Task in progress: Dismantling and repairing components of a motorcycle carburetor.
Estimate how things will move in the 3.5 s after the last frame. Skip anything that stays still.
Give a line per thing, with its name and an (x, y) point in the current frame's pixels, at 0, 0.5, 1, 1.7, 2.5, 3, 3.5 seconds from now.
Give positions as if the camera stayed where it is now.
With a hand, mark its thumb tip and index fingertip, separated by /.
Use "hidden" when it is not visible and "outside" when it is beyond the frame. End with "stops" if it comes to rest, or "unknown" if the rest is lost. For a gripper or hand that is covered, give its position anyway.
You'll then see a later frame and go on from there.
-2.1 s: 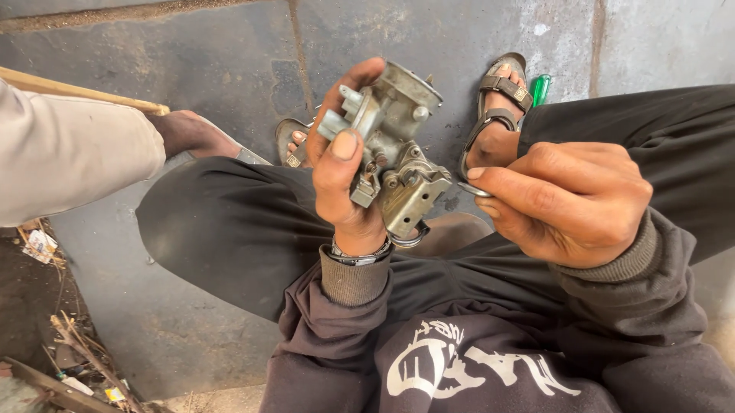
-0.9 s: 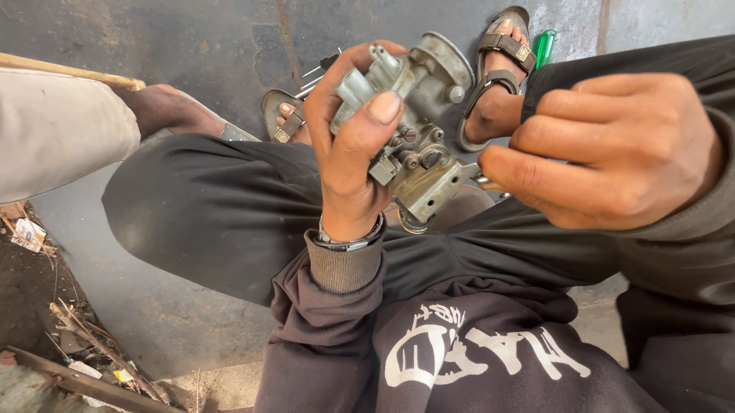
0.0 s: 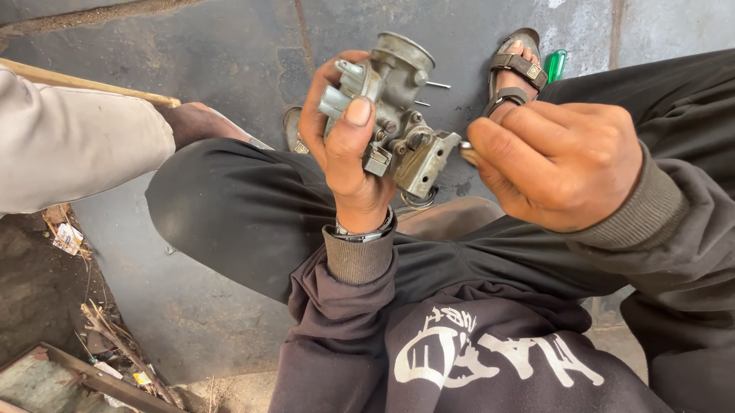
grey metal carburetor with bracket: (390, 112) (370, 129) (377, 130) (394, 127) (404, 114) (416, 115) (401, 112)
silver Allen key: (466, 146) (465, 122) (488, 162) (482, 159) (475, 155) (480, 143) (468, 117)
left hand: (355, 114)/(368, 70) (374, 173)/(311, 83) (316, 147)/(342, 68) (336, 117)/(367, 85) (347, 94)/(376, 74) (359, 89)/(392, 93) (360, 103)/(365, 83)
right hand: (477, 144)/(474, 129) (469, 133)/(469, 135) (497, 158)/(508, 132) (517, 124)/(476, 107) (522, 143)/(489, 136) (494, 164)/(490, 129) (474, 138)/(475, 126)

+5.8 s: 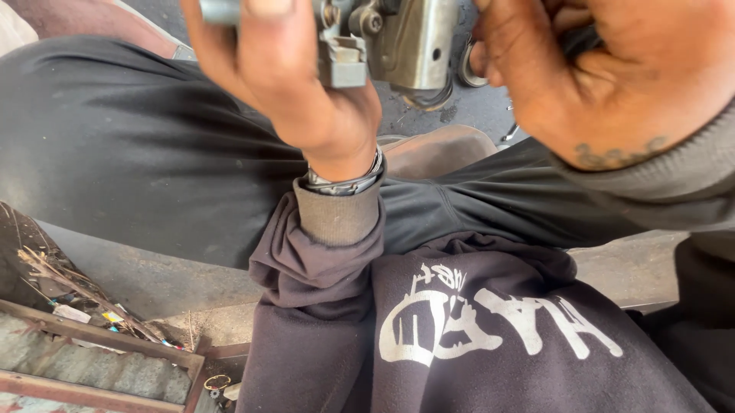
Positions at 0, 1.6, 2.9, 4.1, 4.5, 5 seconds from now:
grey metal carburetor with bracket: (362, 29) (398, 49) (359, 5) hidden (405, 185) (289, 209)
silver Allen key: hidden (469, 29) (464, 21) hidden (485, 163) (385, 200)
left hand: (323, 16)/outside (294, 8)/(330, 8) (275, 0)/outside outside outside (252, 224)/(240, 157)
right hand: (591, 5)/(559, 37) (507, 39)/(482, 24) (470, 37)/(468, 14) (529, 218)/(532, 197) (486, 183)/(475, 166) (401, 218)/(393, 188)

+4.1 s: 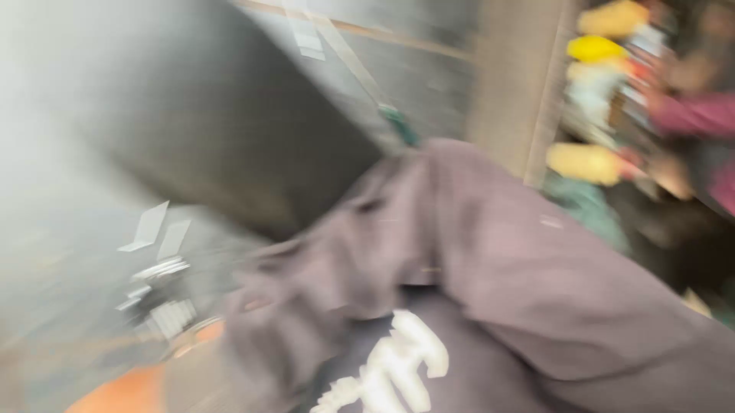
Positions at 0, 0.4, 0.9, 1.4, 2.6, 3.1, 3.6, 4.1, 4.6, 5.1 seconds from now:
grey metal carburetor with bracket: hidden (186, 321) (154, 385) (167, 342) (181, 352) (193, 338) (206, 337) (180, 332) (198, 333) (197, 334)
silver Allen key: hidden (240, 244) (208, 324) (201, 343) (183, 359) (198, 351) (191, 381) (161, 360) (192, 344) (206, 330)
left hand: (161, 101)/(195, 85) outside outside/(121, 373) (115, 376)/(129, 333) (130, 382)/(144, 333) (144, 366)/(155, 312) (162, 355)/(167, 317) (132, 357)/(145, 317) (143, 348)/(164, 317) (130, 348)/(165, 314)
right hand: (348, 217)/(343, 196) (251, 257)/(243, 247) (229, 325)/(200, 316) (211, 347)/(183, 337) (203, 360)/(168, 358) (216, 353)/(184, 351) (201, 375)/(170, 380) (161, 353)/(140, 355) (202, 335)/(166, 343) (208, 307)/(178, 328)

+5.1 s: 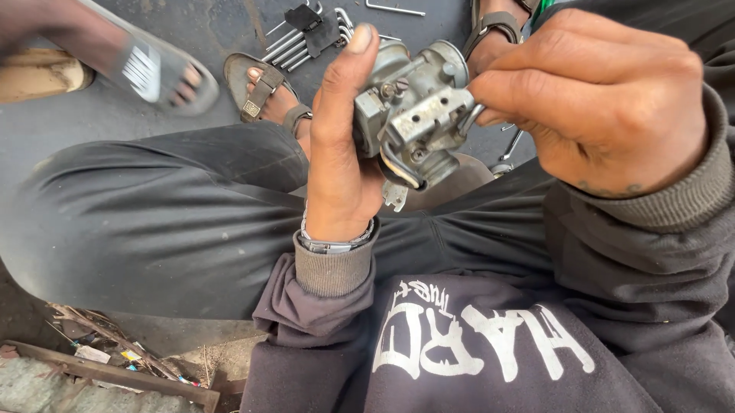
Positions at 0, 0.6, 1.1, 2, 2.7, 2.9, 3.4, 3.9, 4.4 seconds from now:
grey metal carburetor with bracket: (416, 109) (411, 114) (365, 85) (381, 102) (394, 102) (393, 107) (385, 115) (377, 109) (376, 119)
silver Allen key: (473, 115) (470, 133) (457, 87) (479, 124) (498, 150) (483, 138) (449, 124) (421, 114) (460, 117)
left hand: (348, 43)/(392, 54) (349, 43)/(394, 56) (314, 77)/(315, 51) (355, 103)/(319, 50) (319, 78)/(360, 59) (320, 73)/(361, 52) (320, 66)/(370, 70) (307, 62)/(361, 60) (304, 65)/(358, 89)
right hand: (502, 96)/(479, 82) (505, 108)/(477, 95) (480, 104)/(474, 83) (480, 123)/(485, 119) (491, 142)/(503, 126) (504, 132)/(495, 116) (480, 113)/(455, 103) (449, 104)/(431, 85) (493, 89)/(463, 91)

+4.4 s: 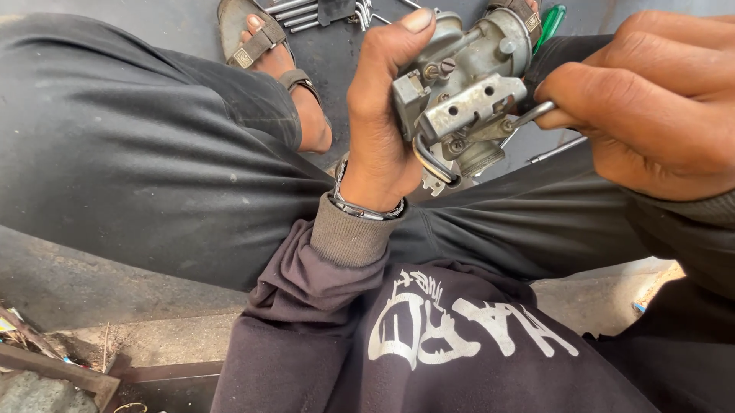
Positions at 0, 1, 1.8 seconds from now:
silver Allen key: (534, 112) (518, 124) (534, 111)
left hand: (409, 21)/(451, 61) (420, 27)/(464, 58) (414, 34)/(462, 45)
right hand: (567, 94)/(554, 87) (550, 104)/(529, 93) (534, 119)/(544, 92)

